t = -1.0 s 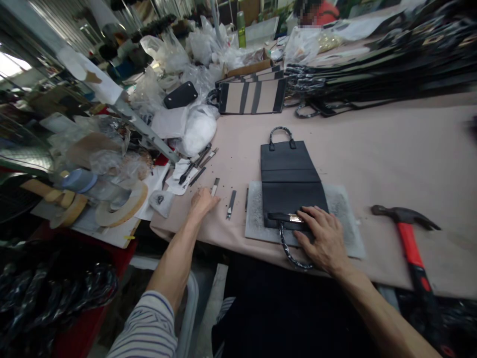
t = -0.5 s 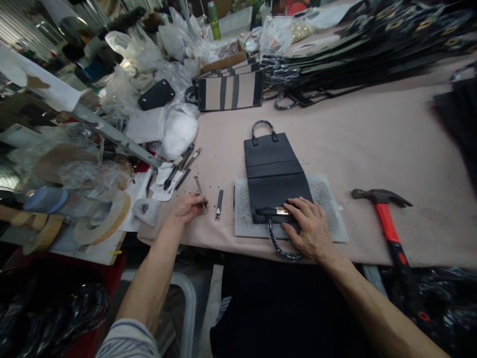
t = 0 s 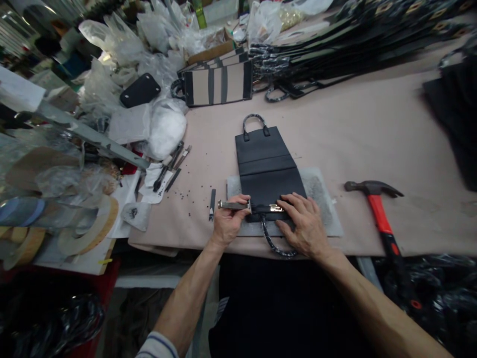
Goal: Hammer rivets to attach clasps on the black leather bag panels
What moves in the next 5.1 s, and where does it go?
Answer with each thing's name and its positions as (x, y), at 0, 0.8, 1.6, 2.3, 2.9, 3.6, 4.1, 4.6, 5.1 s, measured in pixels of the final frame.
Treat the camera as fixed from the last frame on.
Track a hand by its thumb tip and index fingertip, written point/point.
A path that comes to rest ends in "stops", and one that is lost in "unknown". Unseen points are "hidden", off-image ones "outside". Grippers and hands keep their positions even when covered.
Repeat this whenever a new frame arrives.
claw hammer with red and black handle: (382, 221) (382, 221) (382, 221) (382, 221) (384, 222) (324, 199) (365, 194) (371, 213) (371, 213)
silver two-pronged metal punch: (234, 206) (235, 208) (238, 213) (250, 206) (254, 203) (256, 203) (255, 203) (251, 204) (248, 203)
left hand: (249, 209)/(245, 205) (250, 210)/(248, 207) (251, 211)/(251, 209) (255, 210)/(258, 206) stops
right hand: (280, 218)/(278, 203) (280, 218)/(278, 203) (281, 219)/(278, 202) (314, 211)/(315, 195) (367, 218)/(373, 221) (320, 223)/(329, 233) (363, 199)/(365, 214) (293, 211)/(291, 196) (293, 212)/(293, 197)

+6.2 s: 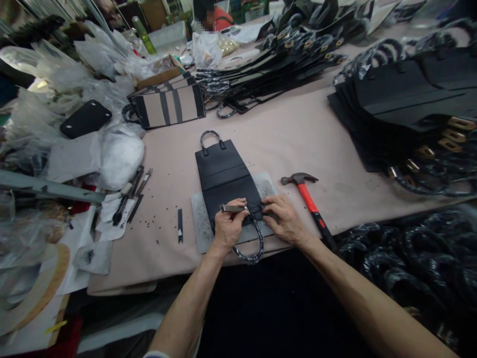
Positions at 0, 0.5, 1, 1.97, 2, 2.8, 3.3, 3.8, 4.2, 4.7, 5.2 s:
claw hammer with red and black handle: (311, 205) (311, 205) (311, 205) (311, 205) (311, 205) (311, 208) (358, 183) (363, 212) (318, 217) (314, 192) (317, 200)
silver two-pronged metal punch: (234, 209) (241, 207) (245, 208) (246, 208) (246, 208) (253, 206) (257, 202) (259, 205) (258, 205) (259, 201) (264, 205)
left hand: (246, 211)/(245, 207) (253, 210)/(252, 205) (254, 211)/(255, 207) (253, 211)/(255, 207) (253, 210)/(256, 207) (256, 212)/(259, 207) (257, 212)/(259, 211) stops
right hand: (267, 215)/(264, 215) (267, 214)/(265, 216) (268, 214)/(264, 215) (269, 213)/(263, 214) (269, 213)/(264, 214) (311, 215)/(316, 213) (338, 207)/(334, 215) (343, 229)/(354, 241) (325, 229)/(341, 239) (307, 203)/(311, 202) (262, 214)/(255, 206)

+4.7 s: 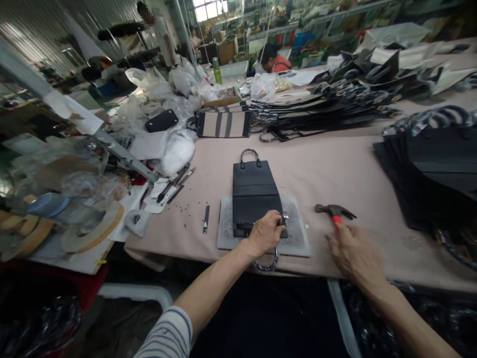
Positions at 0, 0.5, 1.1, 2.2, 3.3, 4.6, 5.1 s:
silver two-pronged metal punch: (284, 218) (288, 223) (196, 201) (200, 214) stops
flat dark steel slot punch: (206, 219) (206, 219) (206, 219) (206, 219) (208, 212) (213, 212) (221, 218)
left hand: (282, 229)/(282, 229) (280, 228)/(283, 228) (199, 207)/(196, 212) (243, 230)/(245, 231) (215, 220)/(221, 217) (217, 213)/(214, 215) (223, 219)/(224, 216)
right hand: (331, 236)/(335, 237) (282, 233)/(277, 223) (279, 232)/(277, 222) (276, 228)/(272, 231) (273, 235)/(270, 233) stops

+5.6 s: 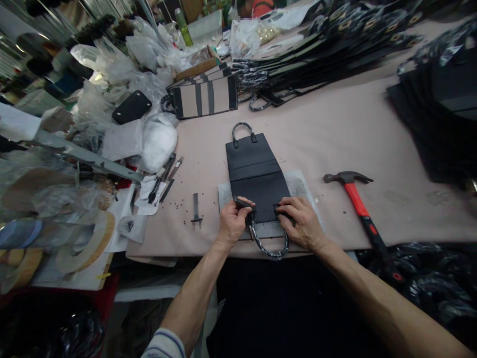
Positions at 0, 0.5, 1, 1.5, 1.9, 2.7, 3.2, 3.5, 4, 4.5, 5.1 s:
claw hammer with red and black handle: (359, 204) (359, 204) (359, 204) (359, 204) (359, 204) (359, 204) (351, 193) (344, 183) (311, 202) (309, 201) (343, 199)
flat dark steel slot punch: (244, 204) (247, 206) (248, 207) (248, 206) (251, 203) (257, 200) (258, 203) (259, 201) (258, 203) stops
left hand: (250, 207)/(249, 204) (254, 209)/(254, 206) (255, 209)/(255, 207) (254, 208)/(255, 206) (256, 207)/(258, 206) (259, 207)/(261, 206) stops
right hand: (282, 214)/(277, 213) (282, 214)/(277, 213) (282, 214)/(277, 213) (282, 214)/(277, 212) (282, 214)/(277, 211) (358, 208)/(372, 209) unknown

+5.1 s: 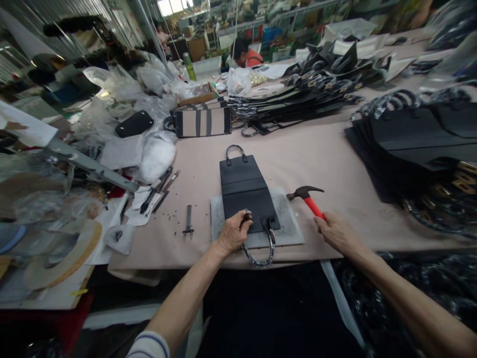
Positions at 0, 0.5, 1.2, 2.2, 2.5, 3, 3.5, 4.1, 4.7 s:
claw hammer with red and black handle: (317, 213) (320, 219) (320, 219) (320, 219) (320, 219) (320, 219) (320, 221) (319, 201) (292, 229)
flat dark steel slot punch: (247, 217) (245, 217) (249, 229) (244, 215) (245, 214) (249, 212) (252, 212) (253, 211) (253, 218)
right hand: (314, 215)/(317, 223) (262, 224)/(259, 214) (264, 223)/(260, 213) (264, 223)/(261, 213) (264, 224)/(261, 213) (264, 225)/(261, 213) (311, 223)/(314, 215) (314, 215)/(318, 226) (302, 231)/(309, 241)

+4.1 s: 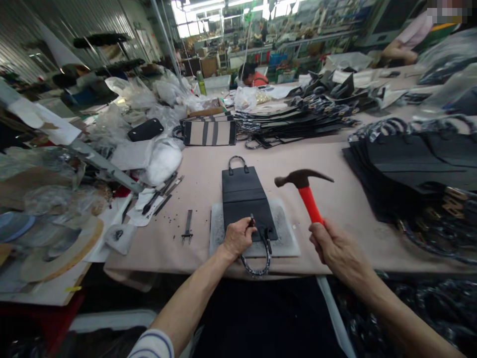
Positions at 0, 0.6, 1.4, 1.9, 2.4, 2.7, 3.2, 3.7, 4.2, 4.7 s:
claw hammer with red and black handle: (315, 215) (288, 239) (311, 228) stops
silver two-pronged metal punch: (189, 225) (189, 225) (189, 225) (189, 225) (189, 225) (189, 225) (191, 217) (194, 222) (191, 214) (183, 217)
flat dark steel slot punch: (252, 221) (252, 227) (250, 223) (253, 222) (224, 202) (203, 210) (208, 217) (208, 217) (208, 217) (202, 214)
left hand: (252, 228)/(255, 226) (253, 229)/(255, 228) (254, 228)/(257, 220) (253, 224)/(255, 224) (228, 206)/(229, 206) (205, 215)/(205, 215) (196, 224)/(190, 219) (196, 223)/(194, 226) (208, 221)/(206, 221) (204, 220)/(204, 219)
right hand: (309, 227)/(313, 238) (297, 240)/(303, 251) (307, 230)/(309, 231) (260, 238)/(258, 224) stops

